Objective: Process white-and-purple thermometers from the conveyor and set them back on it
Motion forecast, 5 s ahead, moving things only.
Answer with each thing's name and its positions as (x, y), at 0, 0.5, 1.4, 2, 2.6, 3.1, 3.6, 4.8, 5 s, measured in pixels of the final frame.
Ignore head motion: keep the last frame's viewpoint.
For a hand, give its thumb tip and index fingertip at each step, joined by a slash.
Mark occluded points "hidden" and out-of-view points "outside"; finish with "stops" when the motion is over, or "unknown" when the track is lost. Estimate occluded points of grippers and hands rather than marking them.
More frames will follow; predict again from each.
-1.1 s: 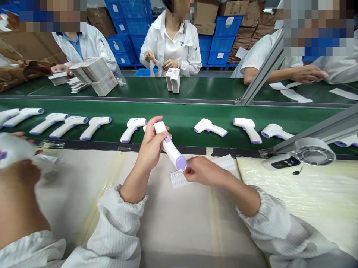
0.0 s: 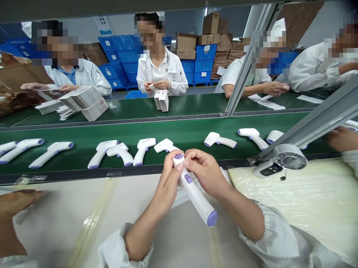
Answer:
white-and-purple thermometer: (194, 191) (200, 136) (250, 140) stops
white-and-purple thermometer: (143, 149) (151, 151) (156, 172) (193, 192) (191, 194) (197, 139) (239, 140) stops
white-and-purple thermometer: (102, 152) (102, 152) (102, 152) (102, 152) (102, 152) (160, 151) hidden (193, 190) (194, 190)
white sticker sheet: (185, 195) (185, 195) (185, 195) (185, 195) (185, 195) (185, 195) (196, 190) (185, 196) (185, 196)
left hand: (180, 163)/(182, 154) (169, 140)/(168, 128) (161, 157)/(154, 141) (183, 167)/(179, 151) (181, 162)/(180, 152) (167, 146)/(169, 133) unknown
right hand: (182, 162)/(187, 162) (203, 148)/(199, 137) (180, 187)/(182, 189) (183, 163)/(187, 166) (184, 158)/(189, 158) (201, 147)/(196, 142) (178, 196)/(176, 200) (184, 159)/(185, 164) (183, 158)/(186, 161)

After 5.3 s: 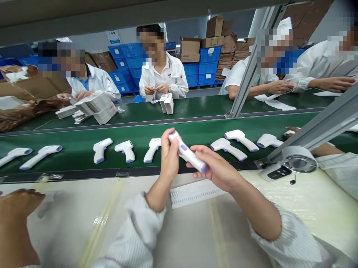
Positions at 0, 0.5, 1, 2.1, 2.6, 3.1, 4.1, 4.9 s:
white-and-purple thermometer: (187, 153) (183, 151) (262, 147) stops
white-and-purple thermometer: (152, 149) (157, 145) (160, 166) (199, 185) (192, 139) (234, 147) stops
white-and-purple thermometer: (101, 149) (101, 149) (101, 149) (101, 149) (101, 149) (143, 156) (190, 177) (172, 165)
white sticker sheet: (199, 192) (199, 192) (203, 190) (191, 191) (191, 191) (200, 188) (195, 187) (195, 187)
left hand: (176, 138)/(177, 130) (161, 142)/(160, 131) (162, 154)/(154, 139) (185, 159)/(184, 151) (169, 130)/(167, 127) (147, 143)/(141, 134) (186, 163)/(181, 150) (169, 149)/(168, 139)
right hand: (194, 151)/(192, 148) (193, 165)/(188, 162) (183, 192)/(183, 196) (186, 160)/(191, 161) (200, 150)/(195, 142) (181, 184)/(179, 186) (186, 159)/(188, 164) (189, 152)/(188, 151)

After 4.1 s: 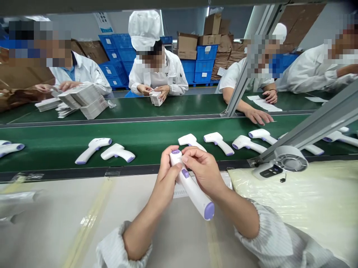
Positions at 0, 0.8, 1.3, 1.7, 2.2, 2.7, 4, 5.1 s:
white-and-purple thermometer: (192, 184) (172, 167) (173, 146) (204, 153) stops
white-and-purple thermometer: (93, 149) (93, 149) (118, 148) (132, 162) (142, 171) (172, 193) (162, 148) (264, 149)
white sticker sheet: (183, 189) (183, 189) (183, 189) (195, 189) (200, 186) (212, 186) (212, 186) (190, 193)
left hand: (181, 162)/(177, 149) (164, 148)/(163, 137) (131, 138)/(127, 134) (128, 147)/(118, 134) (145, 155)/(135, 142) (171, 170)/(167, 154) (138, 175)/(132, 162) (178, 184)/(181, 175)
right hand: (181, 158)/(184, 163) (184, 151)/(183, 150) (182, 162)/(177, 159) (173, 189)/(170, 193) (171, 190)/(169, 192) (171, 164)/(173, 165) (170, 157)/(165, 152) (211, 185)/(201, 167)

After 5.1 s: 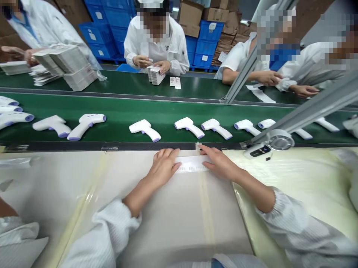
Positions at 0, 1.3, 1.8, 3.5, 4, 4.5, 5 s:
white sticker sheet: (191, 164) (197, 171) (199, 170) (193, 169) (181, 169) (181, 170) (189, 166)
left hand: (176, 161)/(178, 153) (185, 173)/(186, 173) (173, 166)/(172, 170) (176, 173)/(183, 169) (159, 168)/(162, 167) (147, 175)/(159, 169) (180, 179)/(183, 166)
right hand: (206, 162)/(199, 146) (198, 172)/(189, 161) (213, 166)/(207, 153) (206, 169)/(190, 155) (203, 170)/(190, 154) (206, 173)/(192, 158) (205, 172)/(190, 160)

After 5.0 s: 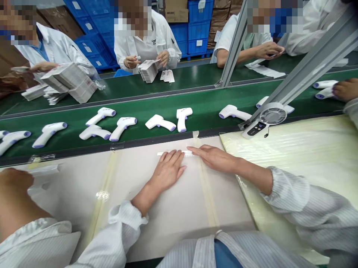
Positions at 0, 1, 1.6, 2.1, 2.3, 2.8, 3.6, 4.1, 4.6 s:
white-and-purple thermometer: (183, 118) (183, 118) (209, 110) (173, 130) (183, 148) (193, 136) (201, 122) (220, 96) (267, 85)
white-and-purple thermometer: (123, 127) (123, 127) (123, 127) (123, 127) (123, 127) (123, 127) (123, 127) (191, 117) (167, 158)
white sticker sheet: (184, 153) (190, 158) (182, 156) (172, 150) (172, 150) (172, 150) (172, 150) (172, 150) (186, 147)
left hand: (179, 166)/(181, 155) (176, 165)/(178, 164) (167, 152)/(164, 149) (175, 120)/(162, 111) (181, 127)/(174, 118) (186, 135)/(181, 125) (183, 129)/(184, 123) (202, 106)/(200, 97) (172, 130)/(164, 121)
right hand: (202, 157)/(186, 149) (210, 153)/(199, 145) (206, 118)/(211, 102) (182, 146)/(175, 122) (190, 126)/(190, 127) (185, 128)/(189, 131) (187, 125)/(190, 128) (214, 114)/(216, 105) (207, 145)/(204, 146)

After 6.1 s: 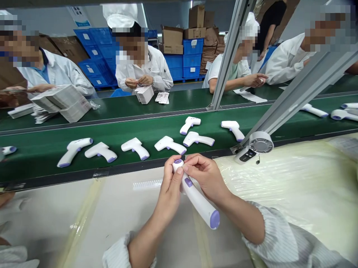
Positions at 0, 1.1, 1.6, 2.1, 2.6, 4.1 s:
white-and-purple thermometer: (195, 194) (169, 142) (176, 138) stops
white-and-purple thermometer: (190, 124) (212, 119) (192, 140) (158, 190) (174, 193) (190, 202)
white sticker sheet: (158, 183) (158, 183) (158, 183) (174, 181) (166, 183) (152, 190)
left hand: (179, 165)/(179, 159) (167, 135)/(161, 130) (164, 129)/(159, 120) (161, 166)/(157, 151) (176, 170)/(172, 157) (176, 172)/(177, 163)
right hand: (182, 167)/(186, 169) (214, 126)/(216, 112) (198, 163)/(189, 137) (202, 175)/(199, 177) (199, 179)/(195, 178) (176, 172)/(183, 171)

